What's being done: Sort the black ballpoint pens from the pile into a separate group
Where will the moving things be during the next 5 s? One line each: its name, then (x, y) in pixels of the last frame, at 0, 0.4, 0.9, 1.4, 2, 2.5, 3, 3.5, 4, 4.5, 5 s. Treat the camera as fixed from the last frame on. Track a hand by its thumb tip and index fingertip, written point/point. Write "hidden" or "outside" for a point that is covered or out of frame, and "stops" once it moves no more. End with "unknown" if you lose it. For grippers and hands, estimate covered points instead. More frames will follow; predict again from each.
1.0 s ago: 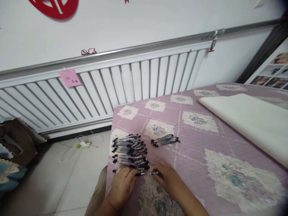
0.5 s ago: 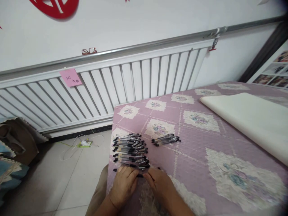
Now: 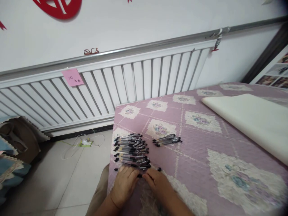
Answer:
black ballpoint pen: (137, 176) (138, 175) (138, 175) (137, 174) (137, 175) (137, 174) (135, 173) (135, 180) (135, 174) (131, 173) (131, 173)
left hand: (136, 176)/(140, 174) (137, 175)/(140, 173) (136, 175)/(140, 173) (136, 176)/(140, 173) (136, 175)/(140, 173) (136, 174)/(141, 169) (135, 173)/(139, 170) (133, 180)/(138, 177) (133, 174)/(137, 169) (149, 188)/(153, 189) (146, 187)/(151, 186)
right hand: (144, 174)/(146, 182) (147, 180)/(144, 174) (146, 178)/(144, 173) (146, 177)/(144, 174) (145, 173)/(145, 178) (151, 175)/(149, 175) (154, 176)/(152, 176) (160, 177)/(154, 168) (152, 172)/(147, 167) (176, 149)/(175, 139) (176, 148)/(173, 145)

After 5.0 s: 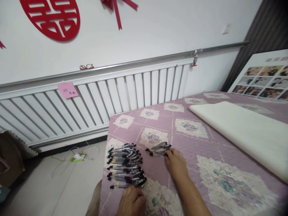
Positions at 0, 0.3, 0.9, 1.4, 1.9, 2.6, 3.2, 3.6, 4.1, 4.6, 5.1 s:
black ballpoint pen: (159, 154) (151, 160) (134, 200) (136, 199) (135, 196) (136, 198) (137, 199) (137, 199) (135, 196) (131, 192) (133, 193)
left hand: (139, 200)/(145, 199) (134, 198)/(141, 188) (130, 201)/(136, 195) (134, 201)/(137, 198) (131, 199)/(137, 195) (135, 201)/(139, 196) (135, 201)/(139, 198) (135, 202)/(140, 196) (133, 200)/(139, 190) (130, 194)/(136, 189) (131, 195)/(137, 190)
right hand: (167, 155)/(165, 153) (156, 164)/(152, 160) (138, 202)/(134, 200) (140, 198)/(137, 198) (143, 185)/(143, 194) (141, 199)/(138, 198) (138, 199)/(138, 204) (142, 203)/(139, 200) (151, 190)/(151, 189) (146, 189)/(141, 182) (141, 187)/(142, 194)

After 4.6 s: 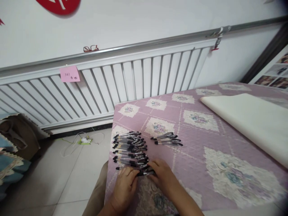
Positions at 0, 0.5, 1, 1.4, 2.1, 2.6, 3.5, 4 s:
right hand: (150, 174)/(147, 167) (146, 172)/(147, 177) (147, 176)/(147, 178) (146, 174)/(147, 179) (147, 178)/(145, 174) (156, 176)/(151, 175) (150, 173)/(146, 175) (177, 150)/(176, 142)

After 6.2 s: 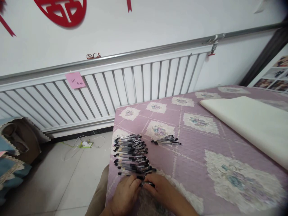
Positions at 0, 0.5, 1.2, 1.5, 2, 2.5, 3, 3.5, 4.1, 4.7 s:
right hand: (145, 185)/(143, 187) (146, 188)/(143, 184) (148, 186)/(145, 185) (146, 185)/(143, 181) (146, 185)/(144, 180) (148, 186)/(145, 184) (145, 184)/(144, 188) (147, 187)/(144, 180) (146, 189)/(145, 189) (158, 181)/(156, 179)

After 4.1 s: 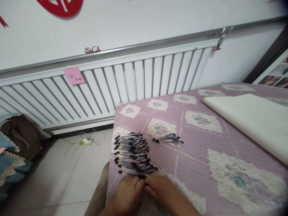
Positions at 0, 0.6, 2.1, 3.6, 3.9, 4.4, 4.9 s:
black ballpoint pen: (144, 185) (142, 183) (139, 185) (139, 183) (139, 183) (139, 182) (138, 180)
left hand: (141, 188)/(144, 185) (138, 185)/(144, 180) (138, 185)/(143, 182) (136, 185)/(142, 182) (137, 186)/(143, 182) (136, 184)/(142, 181) (135, 181)/(141, 178)
right hand: (147, 188)/(146, 188) (160, 180)/(158, 179) (147, 182)/(147, 186) (148, 188)/(146, 182) (148, 184)/(146, 185) (150, 182)/(148, 184) (159, 179)/(156, 179)

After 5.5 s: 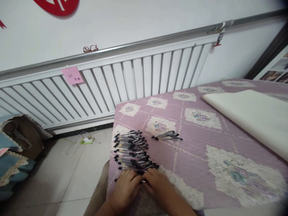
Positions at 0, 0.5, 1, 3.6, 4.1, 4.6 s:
black ballpoint pen: (133, 180) (128, 181) (129, 178) hidden (124, 177) (124, 177)
black ballpoint pen: (167, 139) (167, 139) (167, 139) (168, 143) (165, 159) (122, 178)
right hand: (146, 182)/(144, 183) (153, 178)/(150, 178) (153, 179)/(147, 175) (174, 151)/(172, 149) (168, 172)/(169, 166) (135, 185)/(134, 181)

